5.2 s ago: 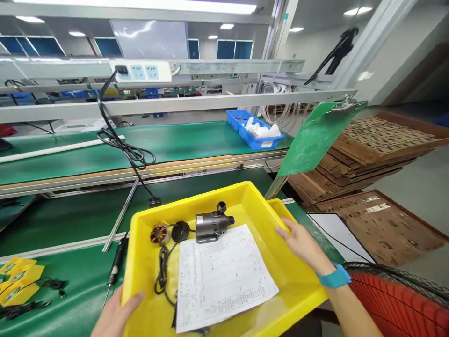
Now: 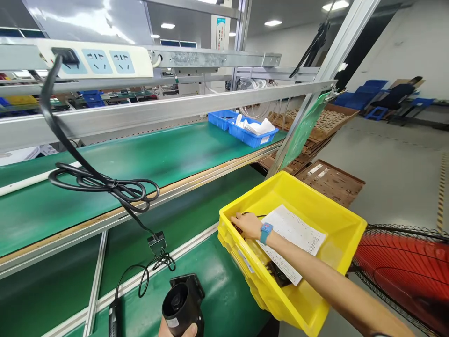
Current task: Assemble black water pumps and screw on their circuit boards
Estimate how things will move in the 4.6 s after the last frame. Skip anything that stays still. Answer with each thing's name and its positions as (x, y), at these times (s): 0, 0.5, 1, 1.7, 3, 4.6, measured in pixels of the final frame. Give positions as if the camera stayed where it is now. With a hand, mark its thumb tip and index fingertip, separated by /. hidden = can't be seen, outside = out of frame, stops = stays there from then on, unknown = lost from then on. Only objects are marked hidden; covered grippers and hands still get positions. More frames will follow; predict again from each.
black pump housing: hidden hidden (166, 305) (171, 327) outside outside
motor stator with cable, cap and circuit board: (237, 223) (323, 160) (252, 241) outside outside outside
right hand: (241, 232)/(235, 225) (318, 172)/(326, 156) unknown

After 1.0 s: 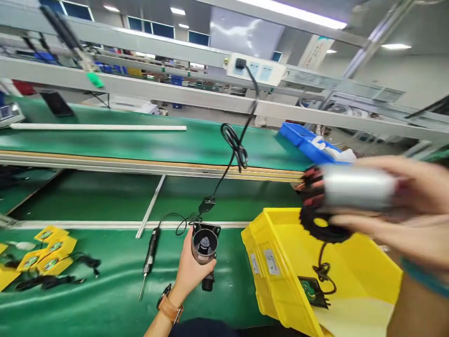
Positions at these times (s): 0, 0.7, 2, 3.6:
black pump housing: (205, 245) (200, 263) (200, 274) (207, 276)
motor stator with cable, cap and circuit board: (315, 230) (203, 260) (201, 276) (207, 279)
left hand: (211, 256)/(192, 226) (203, 281)/(190, 244) (212, 289)/(189, 251) (215, 288)/(193, 254)

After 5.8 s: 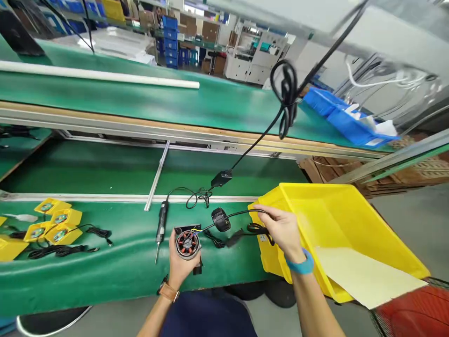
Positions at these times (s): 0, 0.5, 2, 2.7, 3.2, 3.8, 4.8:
black pump housing: (187, 243) (194, 260) (198, 262) (187, 271) (184, 284) (183, 278) (189, 271)
motor stator with cable, cap and circuit board: (187, 244) (194, 263) (201, 263) (191, 271) (188, 288) (186, 280) (190, 272)
left hand: (198, 248)/(175, 228) (204, 268)/(181, 244) (195, 268)/(187, 258) (190, 278)/(176, 268) (175, 302)/(170, 280) (185, 280)/(174, 274) (187, 275)/(180, 267)
right hand: (262, 212)/(254, 207) (247, 232)/(247, 226) (193, 279)/(199, 256) (181, 289)/(192, 256) (181, 298)/(193, 269) (183, 304)/(184, 267) (184, 289)/(189, 263)

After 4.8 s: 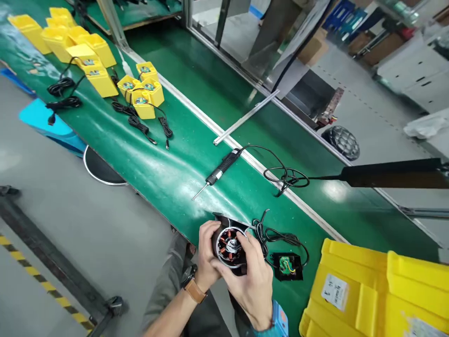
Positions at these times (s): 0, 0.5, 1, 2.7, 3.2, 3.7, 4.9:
black pump housing: (230, 243) (232, 246) (219, 245) (208, 230) (111, 155) outside outside
motor stator with cable, cap and circuit board: (232, 246) (236, 250) (223, 250) (213, 233) hidden hidden outside
left hand: (225, 245)/(219, 227) (218, 253)/(223, 228) (208, 254)/(214, 230) (199, 237)/(193, 222) unknown
right hand: (217, 259)/(236, 235) (216, 254)/(239, 237) (210, 258)/(230, 243) (194, 241)/(219, 223) unknown

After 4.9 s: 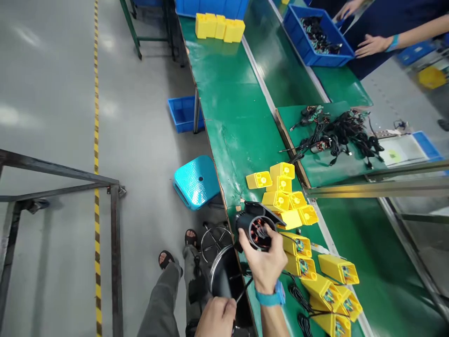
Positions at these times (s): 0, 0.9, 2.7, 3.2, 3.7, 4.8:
black pump housing: (258, 227) (259, 239) outside outside outside hidden
motor stator with cable, cap and circuit board: (262, 233) (261, 242) hidden hidden hidden hidden
left hand: (228, 301)/(233, 323) (225, 294)/(214, 321) unknown
right hand: (243, 229)/(262, 229) (245, 239)/(263, 236) outside outside outside unknown

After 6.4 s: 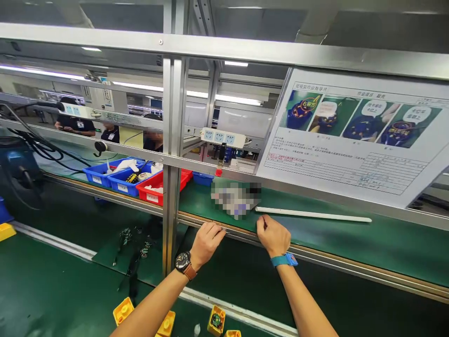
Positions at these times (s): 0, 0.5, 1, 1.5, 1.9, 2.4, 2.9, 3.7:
thin wooden stick: (223, 228) hidden hidden hidden (66, 153) (197, 266) (223, 238) (210, 230)
left hand: (222, 231)/(226, 232) (230, 231)/(228, 238) (95, 166)/(103, 167) (114, 150)/(110, 157) (86, 158)/(85, 161) (187, 249)/(187, 263) (185, 229)/(183, 219) (184, 226)/(187, 225)

